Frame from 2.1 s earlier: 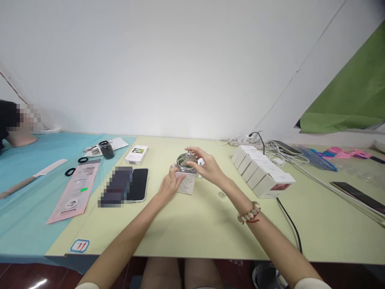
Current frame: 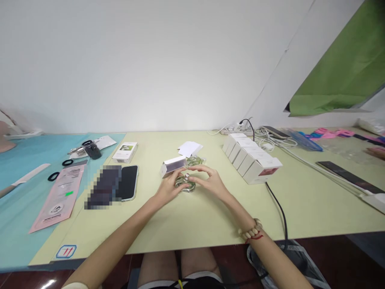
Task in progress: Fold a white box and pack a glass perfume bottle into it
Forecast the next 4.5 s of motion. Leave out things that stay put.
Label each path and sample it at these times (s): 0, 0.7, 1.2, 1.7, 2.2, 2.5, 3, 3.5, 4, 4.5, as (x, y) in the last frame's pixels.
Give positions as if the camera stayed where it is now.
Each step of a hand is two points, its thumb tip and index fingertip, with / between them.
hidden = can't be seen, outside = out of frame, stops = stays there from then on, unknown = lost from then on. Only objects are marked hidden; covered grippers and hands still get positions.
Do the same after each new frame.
round glass perfume bottle: (186, 183) (186, 183) (184, 183) (184, 182) (178, 166) (177, 152) (175, 159) hidden hidden hidden
small clear bottle cap: (187, 176) (197, 167) hidden hidden hidden hidden hidden hidden hidden hidden
left hand: (188, 186)/(186, 170) (188, 186)/(186, 176) (188, 186)/(186, 175) (173, 173)/(166, 158) (172, 172)/(164, 156) (174, 174)/(166, 159) (172, 174)/(169, 158) (173, 173)/(175, 164) (174, 173)/(174, 160) (171, 170)/(176, 164)
right hand: (192, 178)/(190, 169) (199, 169)/(195, 160) (186, 179)/(181, 171) (182, 188)/(181, 169) (179, 172)/(178, 152) (179, 155)/(178, 138) (176, 165)/(171, 153) (178, 166)/(173, 160) (183, 161)/(180, 156) (183, 164)/(182, 162)

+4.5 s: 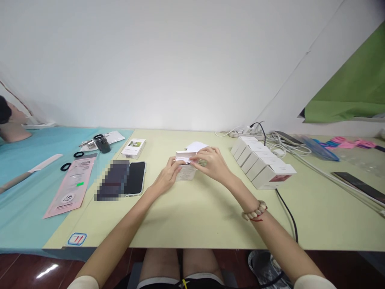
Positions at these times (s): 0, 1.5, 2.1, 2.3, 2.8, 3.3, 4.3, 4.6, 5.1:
left hand: (180, 169)/(185, 164) (180, 169)/(176, 164) (181, 169)/(184, 167) (181, 170)/(185, 169) (183, 171)/(186, 166) (184, 173)/(185, 170) (184, 172)/(185, 165) stops

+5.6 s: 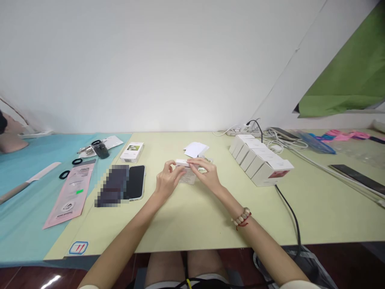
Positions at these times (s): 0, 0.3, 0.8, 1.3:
white cardboard box: (187, 173) (187, 173) (188, 174) (239, 199)
right hand: (192, 166)/(188, 163) (193, 169)/(187, 167) (184, 189)/(187, 162) (232, 204)/(245, 183)

